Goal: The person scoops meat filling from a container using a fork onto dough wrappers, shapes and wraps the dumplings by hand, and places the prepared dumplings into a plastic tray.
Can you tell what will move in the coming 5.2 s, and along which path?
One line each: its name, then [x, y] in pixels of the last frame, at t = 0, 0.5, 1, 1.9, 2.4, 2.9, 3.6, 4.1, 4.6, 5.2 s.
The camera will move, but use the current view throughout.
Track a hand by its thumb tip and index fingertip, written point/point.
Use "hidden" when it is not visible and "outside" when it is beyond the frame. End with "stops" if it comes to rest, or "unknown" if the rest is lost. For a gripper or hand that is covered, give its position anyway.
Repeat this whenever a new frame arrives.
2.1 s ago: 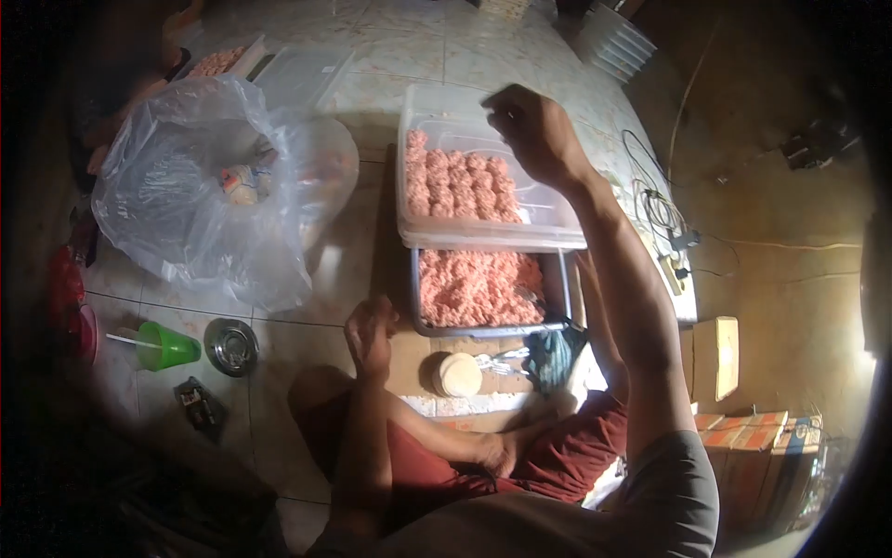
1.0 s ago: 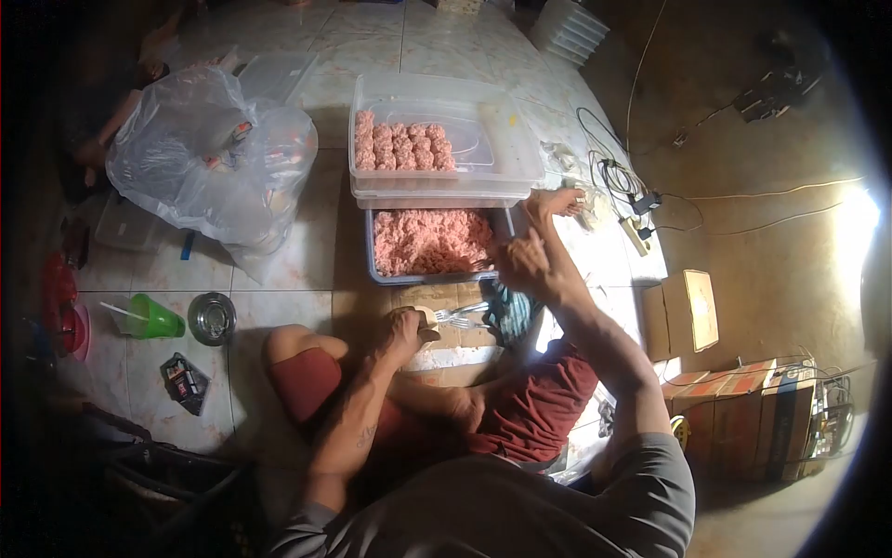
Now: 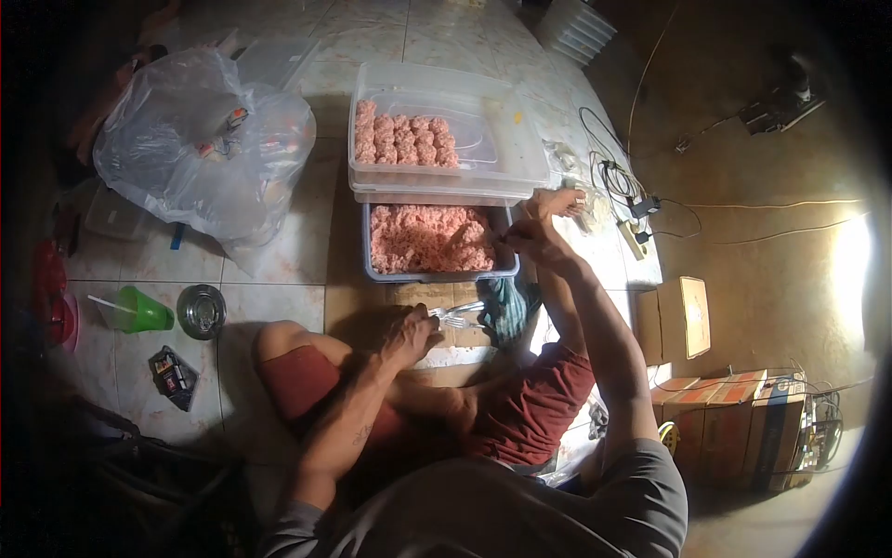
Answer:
metal fork: [493, 237] [488, 252] [501, 260] [467, 257] [446, 291] [437, 320] [453, 307] [446, 314] [436, 334] [434, 334]
dumpling wrapper with meat filling: [429, 325] [422, 323] [434, 309] [396, 326] [413, 312] [403, 311] [421, 337] [417, 312] [424, 327] [409, 316]
left hand: [433, 336]/[430, 327] [423, 345]/[414, 335] [401, 284]/[423, 282] [347, 297]/[393, 303] [354, 282]/[415, 279] [349, 290]/[404, 282] [438, 341]/[441, 320] [446, 327]/[429, 306] [451, 338]/[429, 313] [445, 323]/[424, 307]
right hand: [512, 250]/[506, 247] [506, 255]/[501, 245] [515, 271]/[510, 262] [481, 268]/[474, 258] [468, 300]/[457, 288] [466, 337]/[443, 317] [453, 318]/[440, 309] [474, 328]/[463, 317] [450, 352]/[439, 349] [448, 347]/[442, 340]

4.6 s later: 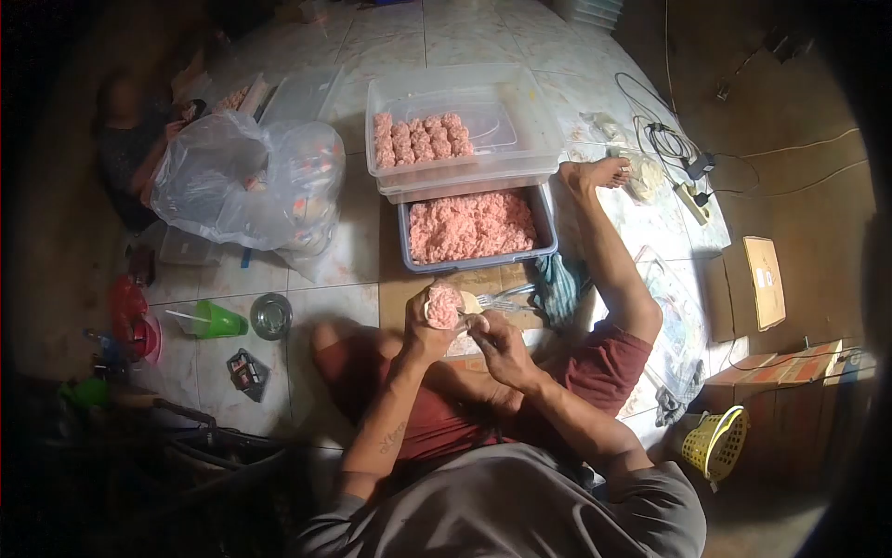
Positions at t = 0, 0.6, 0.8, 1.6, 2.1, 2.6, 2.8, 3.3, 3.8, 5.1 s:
metal fork: [467, 315] [465, 316] [493, 313] [483, 327] [475, 317] [492, 287] [477, 306] [494, 297] [488, 308] [537, 226]
dumpling wrapper with meat filling: [443, 307] [432, 298] [414, 296] [431, 306] [427, 294] [431, 300] [439, 307] [436, 302] [451, 297] [436, 278]
left hand: [475, 317]/[451, 295] [472, 304]/[449, 290] [454, 299]/[426, 277] [468, 327]/[445, 295] [475, 318]/[445, 288] [464, 316]/[449, 297] [463, 309]/[449, 301] [463, 313]/[447, 304] [470, 312]/[451, 293] [461, 285]/[445, 271]
right hand: [479, 332]/[469, 330] [476, 327]/[470, 321] [498, 330]/[488, 326] [492, 348]/[481, 350] [495, 333]/[488, 321] [509, 316]/[505, 309] [500, 321]/[500, 317] [513, 323]/[508, 307] [501, 325]/[500, 325] [524, 236]/[522, 230]

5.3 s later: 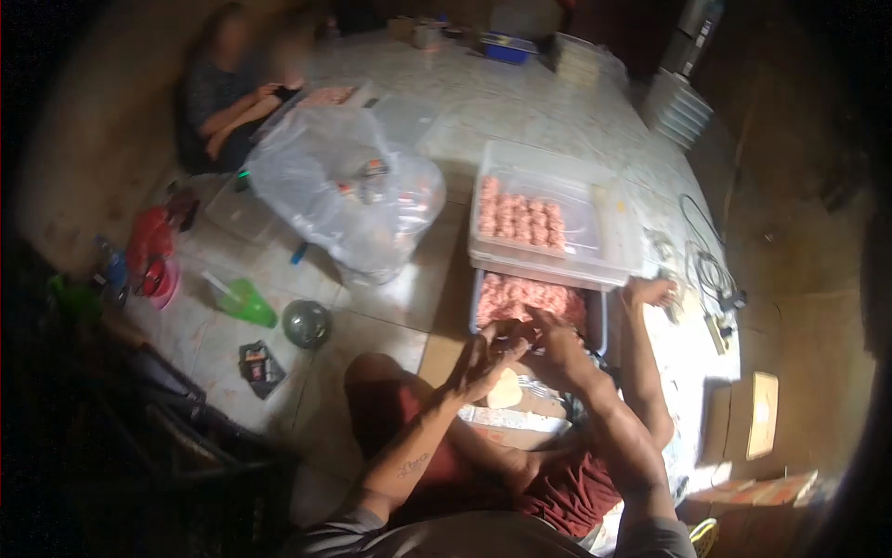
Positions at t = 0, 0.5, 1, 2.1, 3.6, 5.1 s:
metal fork: [585, 328] [574, 330] [574, 330] [579, 321] [559, 319] [509, 365]
dumpling wrapper with meat filling: [513, 342] [515, 165] [493, 172] stops
dumpling wrapper with meat filling: hidden [501, 382] [501, 382] hidden [506, 377] [477, 351]
left hand: [522, 345]/[521, 331] [434, 293]/[442, 305] [433, 290]/[437, 300] [511, 401]/[514, 387] [513, 371]/[516, 374] [442, 326]/[496, 328]
right hand: [525, 342]/[529, 320] [514, 160]/[516, 157] [484, 161]/[485, 171] [628, 273]/[626, 272] [563, 325]/[560, 320] [536, 386]/[521, 369]

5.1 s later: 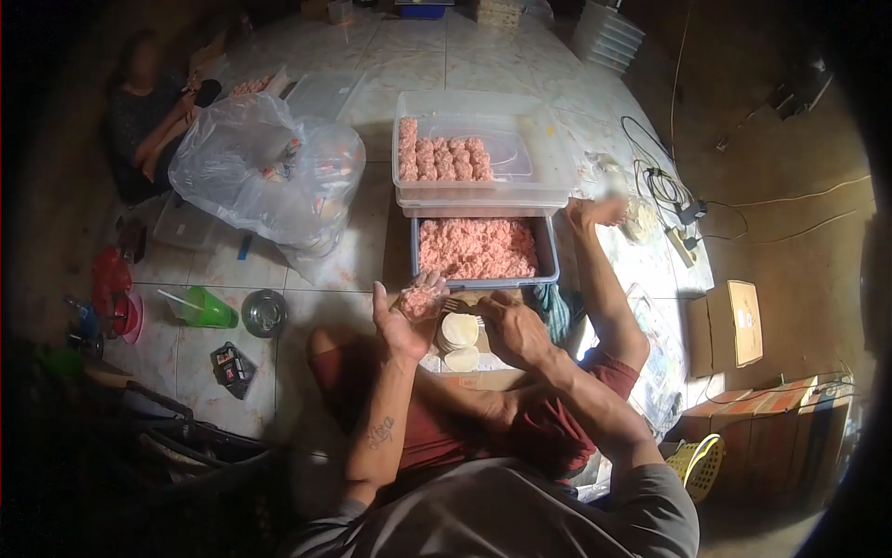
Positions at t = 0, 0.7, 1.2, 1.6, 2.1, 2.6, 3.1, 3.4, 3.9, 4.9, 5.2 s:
metal fork: [463, 307] [463, 318] [460, 325] [492, 324] [487, 314] [492, 319] [498, 329] [481, 323] [484, 327] [486, 316] [489, 251]
dumpling wrapper with meat filling: [421, 297] [426, 320] [435, 318] [476, 326] [437, 304] [440, 306] [441, 318] [455, 310] [467, 314] [456, 307] [441, 324]
left hand: [380, 279]/[434, 270] [386, 291]/[437, 290] [392, 296]/[440, 294] [430, 292]/[464, 291] [461, 312]/[453, 295] [473, 317]/[454, 307] [473, 328]/[456, 311] [495, 332]/[472, 307] [495, 325]/[477, 308] [469, 318]/[455, 307] [475, 343]/[461, 331]
right hand: [487, 321]/[467, 306] [485, 325]/[469, 310] [490, 338]/[478, 329] [490, 322]/[485, 322] [498, 314]/[487, 319] [501, 337]/[490, 335] [508, 345]/[499, 341] [492, 339]/[487, 335] [488, 349]/[482, 342] [511, 333]/[503, 322] [502, 255]/[498, 251]

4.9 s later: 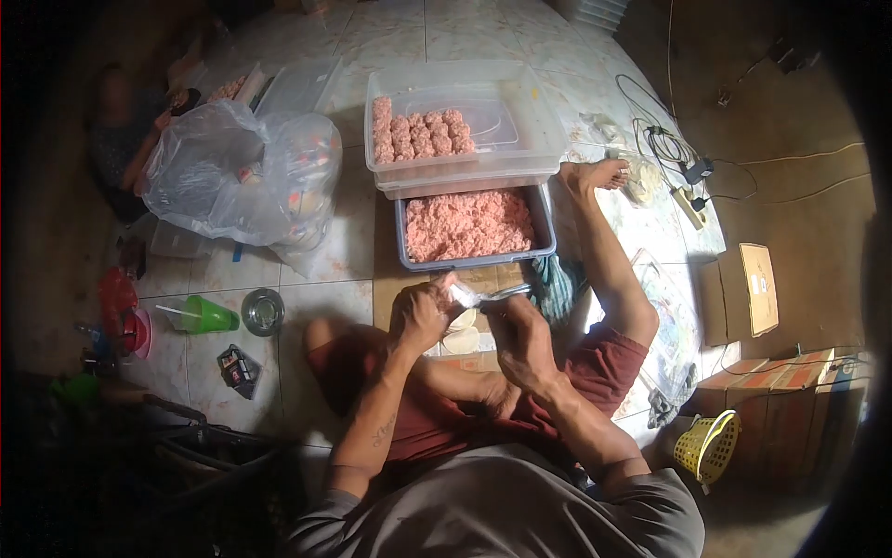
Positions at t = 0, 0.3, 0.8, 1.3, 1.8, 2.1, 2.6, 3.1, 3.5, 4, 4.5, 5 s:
metal fork: [471, 300] [475, 227] [475, 303] [475, 300] [468, 305] [482, 238] [468, 293] [459, 308] [509, 247] [496, 226] [484, 207] [484, 207]
dumpling wrapper with meat filling: [445, 290] [425, 311] [444, 300] [449, 309] [445, 306] [433, 323] [441, 302] [442, 296] [439, 287] [437, 202] [390, 91] [383, 94]
left hand: [459, 301]/[444, 290] [462, 329]/[448, 317] [469, 308]/[453, 305] [477, 324]/[467, 305] [473, 311]/[451, 303] [469, 347]/[459, 321] [468, 312]/[453, 300] [467, 313]/[451, 291] [462, 304]/[453, 275] [375, 245]/[378, 225] [332, 236]/[343, 242] [334, 235]/[346, 241]
right hand: [499, 317]/[489, 305] [489, 231]/[486, 227] [504, 313]/[496, 304] [509, 314]/[505, 311] [502, 312]/[497, 309] [493, 230]/[492, 232] [495, 315]/[486, 307] [495, 318]/[487, 311] [520, 264]/[517, 256] [426, 205]/[430, 196] [387, 85]/[395, 88] [386, 71]/[391, 82]

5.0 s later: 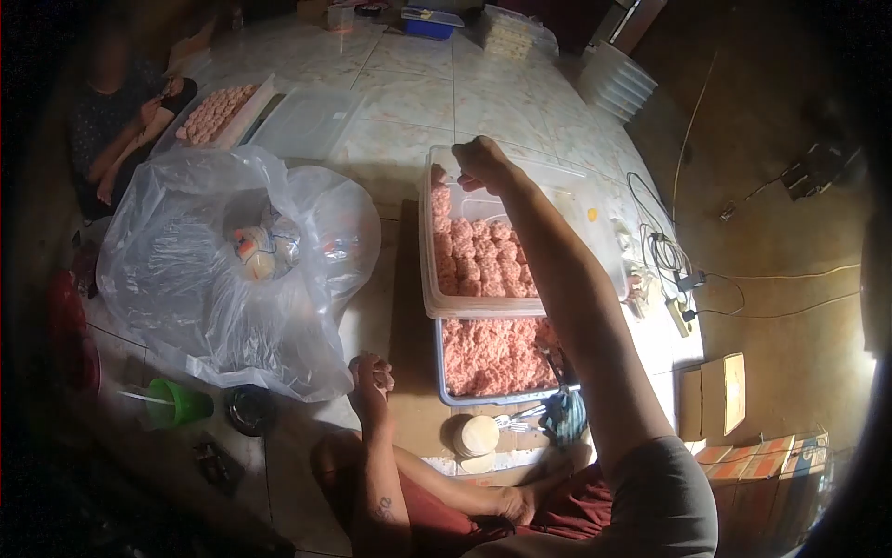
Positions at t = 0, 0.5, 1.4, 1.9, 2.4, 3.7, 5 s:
metal fork: [551, 357] [563, 370] [554, 429] [517, 435] [517, 425] [547, 429] [534, 379]
round dough wrapper: [477, 465] [477, 465] [477, 465] [477, 465] [477, 465] [477, 465] [476, 435]
left hand: [362, 353]/[374, 361] [403, 372]/[410, 373] [507, 479]/[532, 395] [470, 440]/[526, 397] [465, 436]/[521, 408] [462, 460]/[451, 454] [481, 429]/[470, 413]
right hand: [459, 153]/[460, 169] [575, 342]/[579, 343] [577, 458]/[573, 451] [548, 459]/[545, 449] [546, 446]/[544, 435] [570, 445]/[567, 439] [552, 374]/[553, 376]

